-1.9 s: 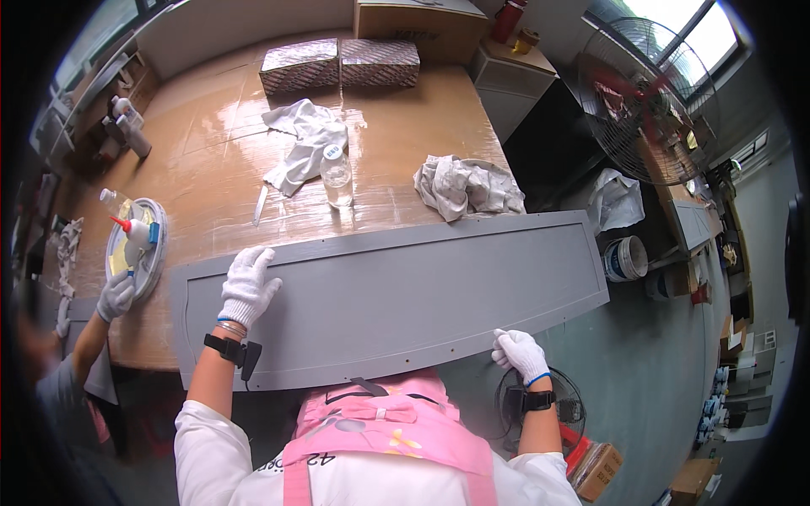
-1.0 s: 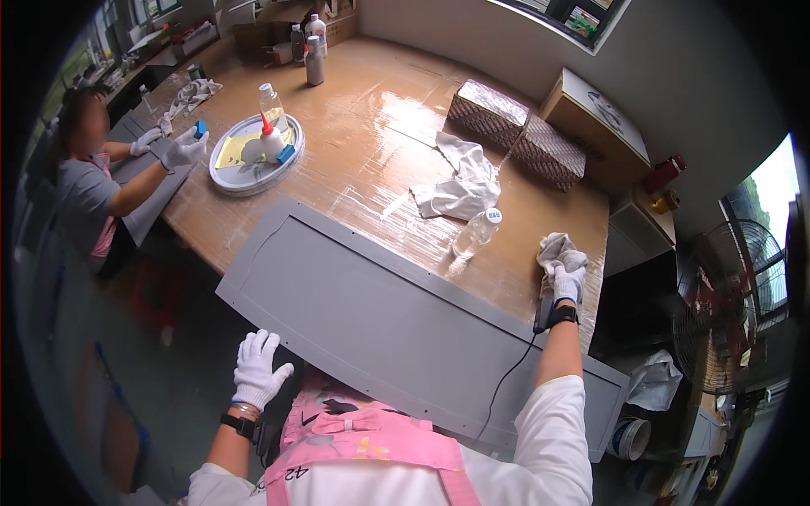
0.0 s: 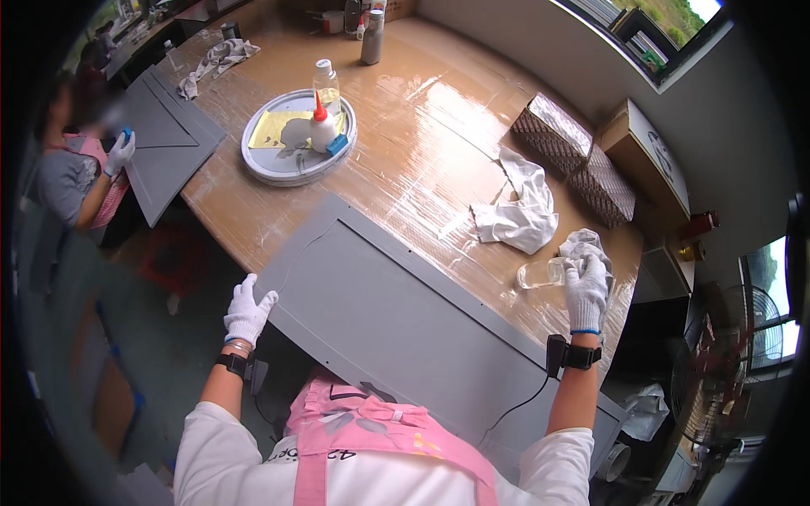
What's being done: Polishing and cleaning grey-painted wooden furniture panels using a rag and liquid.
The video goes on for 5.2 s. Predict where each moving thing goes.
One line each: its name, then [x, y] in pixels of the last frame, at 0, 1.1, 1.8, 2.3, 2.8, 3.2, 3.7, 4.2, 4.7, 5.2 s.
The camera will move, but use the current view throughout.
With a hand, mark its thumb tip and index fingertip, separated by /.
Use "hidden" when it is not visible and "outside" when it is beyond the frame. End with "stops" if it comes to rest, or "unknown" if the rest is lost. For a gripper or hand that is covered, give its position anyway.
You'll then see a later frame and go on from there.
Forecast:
white rag: [523, 209] [518, 214] [472, 382] [543, 450] [539, 447] [535, 442] [538, 493] [552, 472] [549, 492] outside
clear plastic bottle with white cap: [547, 273] [578, 271] [578, 271] [578, 271] [575, 260] [535, 336] [496, 401] [505, 411] [522, 418] [579, 435]
left hand: [274, 296]/[251, 276] [277, 257]/[263, 228] [465, 396]/[483, 356] [550, 290]/[543, 235] [555, 278]/[554, 247] [485, 338]/[506, 294] [455, 373]/[472, 352] [471, 386]/[487, 361] [486, 390]/[503, 368] [548, 408]/[566, 395]
right hand: [569, 265]/[584, 255] [546, 234]/[555, 216] [498, 403]/[495, 353] [513, 438]/[539, 422] [512, 433]/[535, 423] [547, 437]/[560, 425] [556, 492]/[548, 480] [564, 464]/[552, 457] [566, 486]/[559, 476] outside/[556, 503]

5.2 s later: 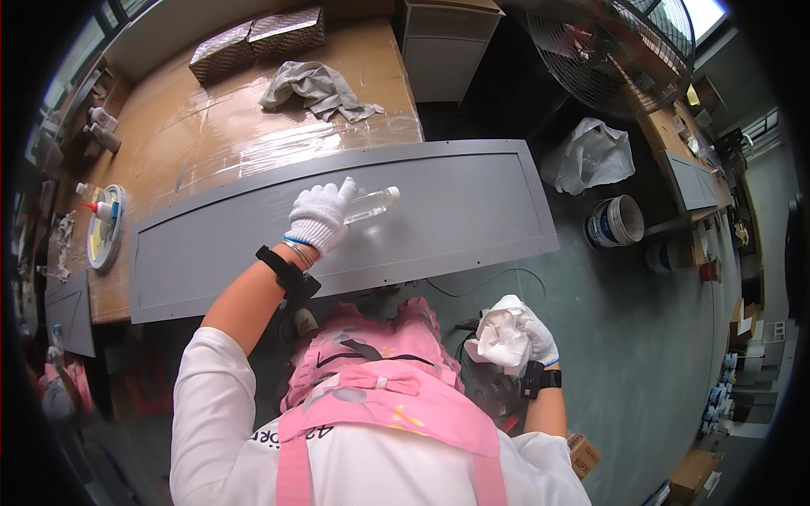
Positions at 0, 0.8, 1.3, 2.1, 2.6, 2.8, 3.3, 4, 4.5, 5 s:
white rag: [500, 339] [505, 345] [505, 360] [492, 332] [490, 339] [462, 336] [419, 320] [403, 294] stops
clear plastic bottle with white cap: [367, 206] [446, 185] [484, 186] [380, 184] [300, 246] [230, 275] [145, 305] [153, 265] [117, 239] [144, 189]
left hand: [340, 216]/[346, 189] [424, 184]/[428, 165] [467, 178]/[469, 162] [360, 187]/[360, 167] [286, 265]/[281, 228] [230, 298]/[213, 265] [159, 324]/[140, 309] [164, 280]/[155, 256] [143, 255]/[125, 234] [167, 187]/[151, 178]
right hand: [523, 319]/[506, 310] [530, 334]/[513, 322] [529, 353]/[517, 344] [505, 308]/[490, 305] [502, 316]/[488, 313] [471, 310]/[454, 309] [427, 292]/[417, 289] [406, 260]/[405, 253] [414, 260]/[412, 253] [410, 259]/[411, 256]

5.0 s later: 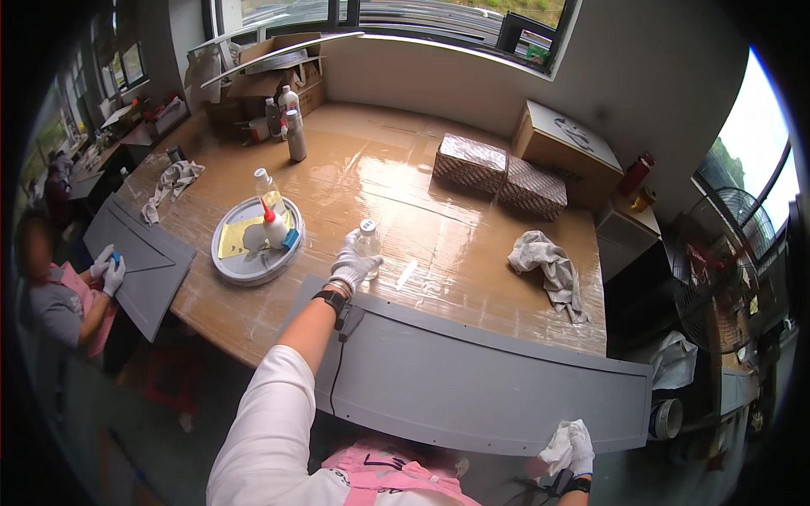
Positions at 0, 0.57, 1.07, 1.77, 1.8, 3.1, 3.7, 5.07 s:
white rag: [558, 449] [568, 436] hidden hidden hidden hidden [553, 435] [602, 380]
left hand: [383, 260]/[360, 232] [198, 306]/[211, 303] [134, 397]/[146, 393] [145, 378]/[158, 390] [149, 374]/[162, 388] [148, 382]/[151, 381] [256, 357]/[259, 355] [318, 392]/[307, 405]
right hand: [575, 427]/[573, 424] [579, 421]/[568, 429] [542, 380]/[532, 389] [520, 370]/[511, 378] [519, 370]/[511, 377] [543, 385]/[537, 387] [569, 424]/[572, 412] [590, 375]/[605, 362]

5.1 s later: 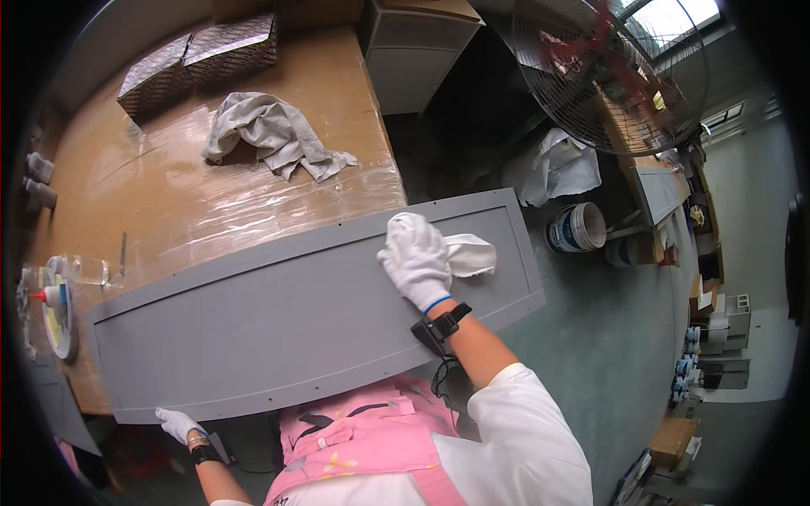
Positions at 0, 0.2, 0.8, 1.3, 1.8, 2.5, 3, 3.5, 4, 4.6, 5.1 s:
white rag: [430, 245] [459, 234] [498, 256] [414, 276] [213, 329] [135, 319] [157, 316] [122, 337] [130, 333] [116, 327] [121, 329]
left hand: [155, 408]/[168, 417] [153, 408]/[167, 416] [154, 406]/[167, 416] [160, 404]/[169, 414] [174, 407]/[179, 411] [122, 400]/[128, 395] [134, 401]/[122, 391] stops
right hand: [406, 245]/[423, 217] [422, 234]/[437, 212] [466, 261]/[485, 237] [398, 311]/[396, 284] [202, 377]/[185, 357] [128, 343]/[122, 314] [148, 327]/[141, 298] [130, 366]/[116, 342] [135, 358]/[125, 335] [114, 342]/[108, 318] [119, 350]/[112, 326]

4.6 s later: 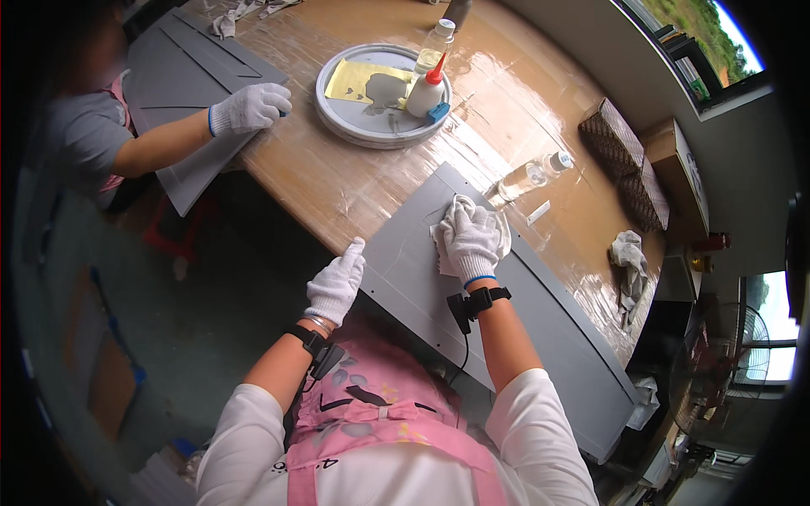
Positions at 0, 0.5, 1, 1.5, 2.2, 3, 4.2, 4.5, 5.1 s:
white rag: [470, 228] [477, 240] [493, 334] [511, 340] [538, 310] [482, 268] [447, 283] [479, 258] [451, 287]
right hand: [445, 226]/[460, 205] [441, 237]/[456, 215] [456, 346]/[461, 326] [477, 361]/[483, 339] [515, 301]/[527, 292] [436, 270]/[446, 252] [407, 310]/[408, 290] [431, 258]/[442, 240] [403, 308]/[408, 290]

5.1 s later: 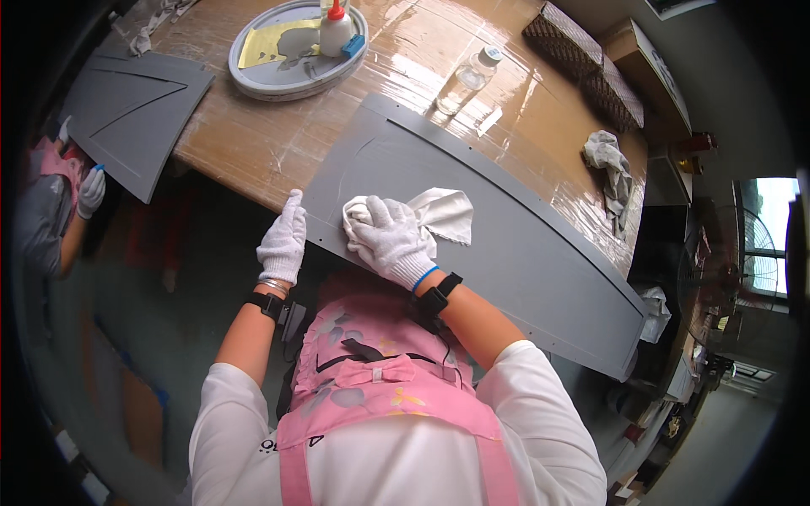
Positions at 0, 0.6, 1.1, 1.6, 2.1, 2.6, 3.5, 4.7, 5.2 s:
white rag: [405, 218] [505, 259] [581, 333] [614, 344] [585, 313] [581, 286] [636, 327] [602, 346] [583, 335]
left hand: [300, 214]/[294, 190] [287, 210]/[283, 191] [274, 205]/[265, 183] [475, 288]/[486, 261] [503, 301]/[514, 278] [500, 301]/[511, 278] [501, 298]/[510, 276] [501, 298]/[512, 277] [507, 311]/[518, 291]
right hand: [359, 251]/[360, 231] [464, 268]/[476, 250] [571, 315]/[581, 313] [597, 348]/[604, 339] [566, 334]/[571, 320] [561, 299]/[567, 285] [625, 315]/[631, 314] [583, 355]/[591, 343] [558, 337]/[568, 322]

